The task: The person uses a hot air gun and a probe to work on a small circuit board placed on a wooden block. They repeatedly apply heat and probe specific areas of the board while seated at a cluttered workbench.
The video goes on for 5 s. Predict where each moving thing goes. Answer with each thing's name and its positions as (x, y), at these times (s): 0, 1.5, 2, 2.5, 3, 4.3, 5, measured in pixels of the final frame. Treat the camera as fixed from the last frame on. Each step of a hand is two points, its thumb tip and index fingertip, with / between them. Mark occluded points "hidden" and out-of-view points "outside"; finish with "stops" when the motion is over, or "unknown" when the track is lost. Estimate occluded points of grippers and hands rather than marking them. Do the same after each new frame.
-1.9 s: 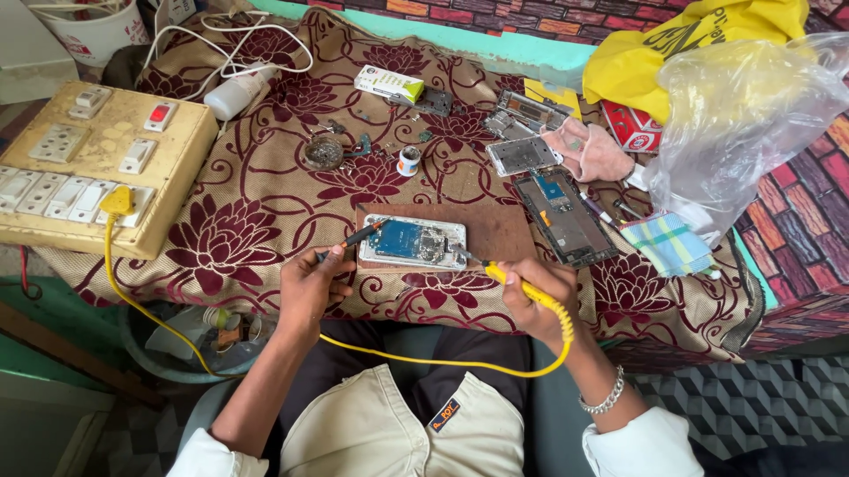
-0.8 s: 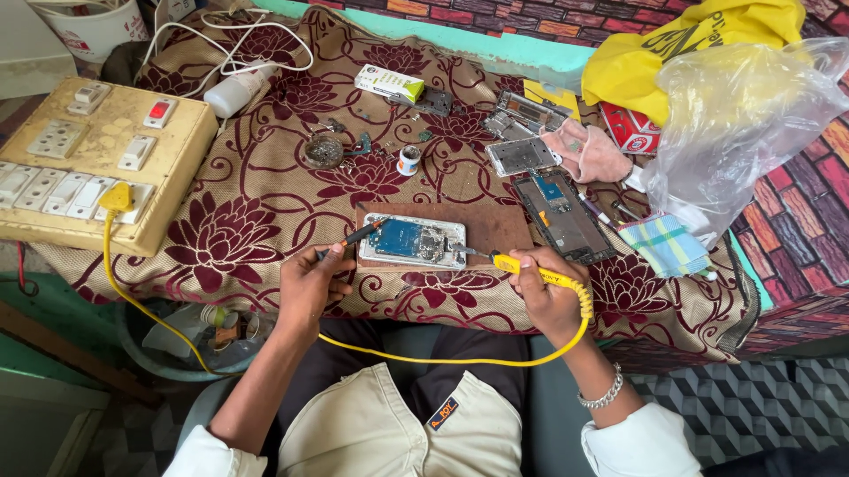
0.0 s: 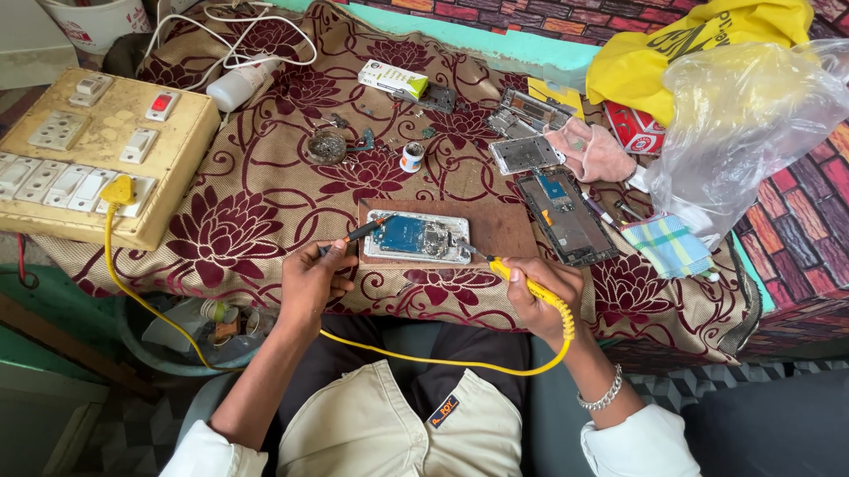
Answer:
yellow soldering iron: (523, 282) (518, 269) (496, 277) (508, 264) (530, 256) (523, 266) (512, 279)
black and orange probe tool: (357, 233) (365, 233) (364, 233) (366, 236) (385, 248) (392, 259) (395, 260)
left hand: (340, 244)/(348, 249) (344, 243)/(354, 249) (346, 244)/(355, 250) (351, 245)/(357, 249) (371, 264)/(366, 249) (379, 271)/(375, 253) (385, 274)/(380, 255)
right hand: (514, 268)/(512, 262) (507, 253)/(505, 252) (484, 264)/(484, 257) (499, 285)/(505, 260) (533, 268)/(531, 245) (526, 276)/(519, 255) (505, 282)/(512, 264)

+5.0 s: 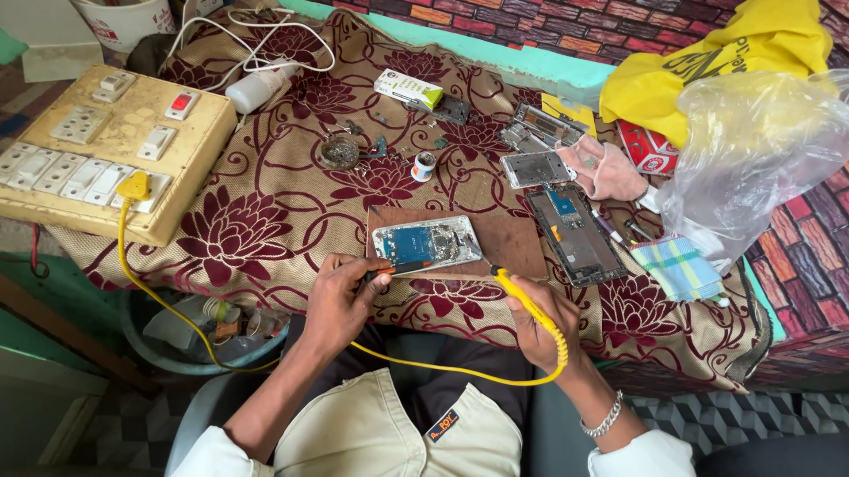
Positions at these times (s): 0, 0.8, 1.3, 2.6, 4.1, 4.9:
yellow soldering iron: (517, 293) (554, 262) (552, 262) (538, 271) (546, 274) (541, 236)
right hand: (510, 296)/(518, 278) (579, 258)/(551, 262) (578, 259)/(552, 257) (537, 270)/(535, 265) (562, 276)/(545, 263) (542, 225)/(541, 233)

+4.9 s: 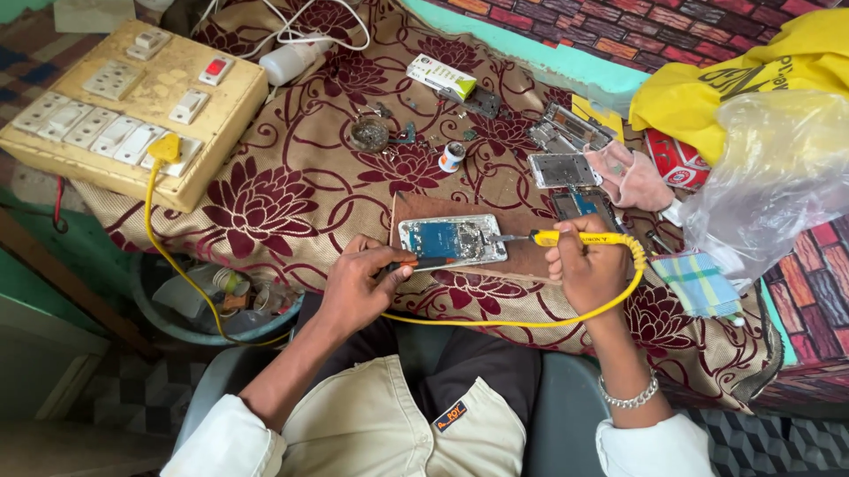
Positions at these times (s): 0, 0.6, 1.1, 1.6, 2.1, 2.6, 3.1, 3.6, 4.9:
yellow soldering iron: (560, 238) (566, 277) (574, 273) (575, 275) (561, 281) (525, 306) (531, 311) (568, 295) (532, 311)
black and orange probe tool: (422, 264) (423, 264) (423, 262) (422, 261) (435, 274) (448, 281) stops
left hand: (411, 272)/(412, 257) (411, 273)/(412, 258) (411, 272)/(411, 256) (411, 271)/(411, 256) (425, 287)/(426, 270) (440, 297)/(440, 279) stops
right hand: (563, 227)/(560, 235) (579, 272)/(570, 270) (602, 269)/(578, 265) (598, 271)/(577, 267) (570, 280)/(564, 275) (520, 302)/(530, 305) (526, 309)/(536, 302) (580, 298)/(577, 293) (526, 314)/(537, 304)

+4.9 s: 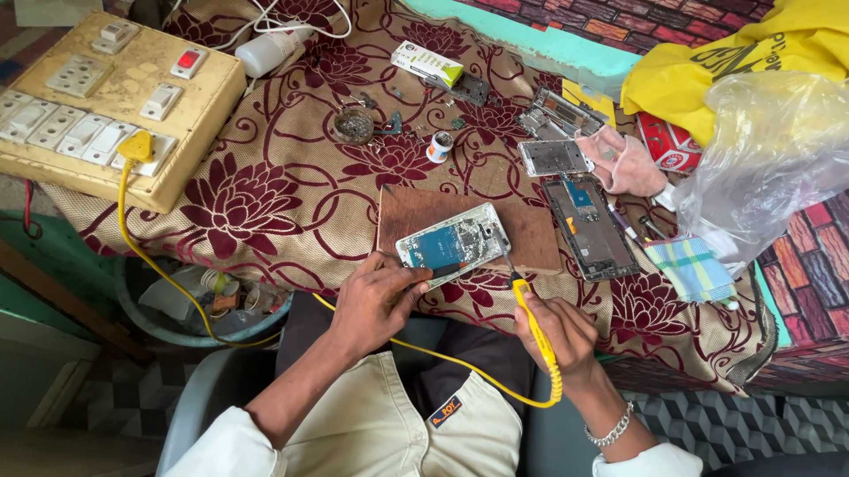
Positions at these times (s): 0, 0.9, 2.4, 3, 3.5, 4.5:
yellow soldering iron: (525, 302) (554, 290) (498, 302) (534, 288) (542, 290) (549, 281)
black and orange probe tool: (438, 273) (440, 272) (442, 271) (442, 269) (433, 264) (421, 253)
left hand: (426, 289)/(428, 272) (430, 288)/(430, 272) (412, 297)/(433, 277) (428, 292)/(429, 270) (423, 280)/(419, 263) (406, 270)/(404, 259)
right hand: (519, 305)/(530, 295) (556, 286)/(558, 278) (485, 308)/(497, 294) (517, 309)/(540, 284) (541, 317)/(545, 278) (569, 295)/(553, 271)

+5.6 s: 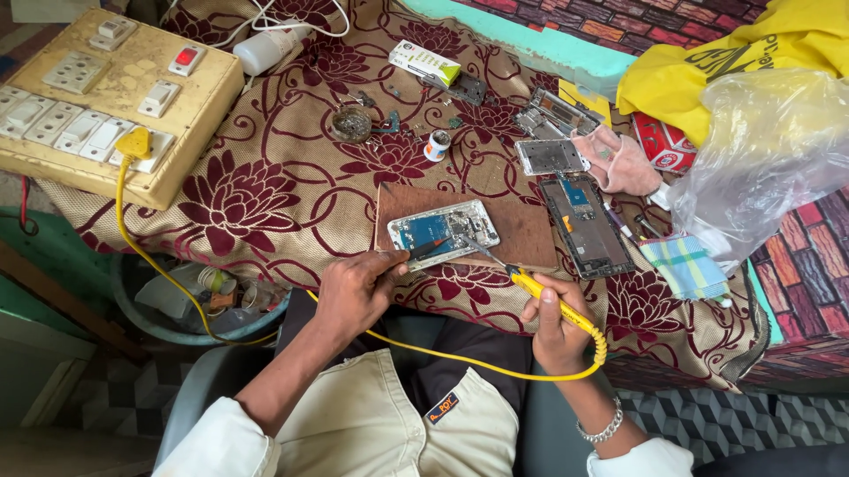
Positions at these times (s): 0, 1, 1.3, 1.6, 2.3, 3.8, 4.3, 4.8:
yellow soldering iron: (539, 291) (545, 279) (551, 283) (543, 286) (536, 294) (549, 274) stops
right hand: (547, 292)/(536, 280) (570, 283)/(550, 268) (579, 287)/(554, 274) (565, 287)/(546, 277) (543, 298)/(539, 284) (570, 272)/(551, 267) (571, 266)/(546, 262) (570, 262)/(543, 260)

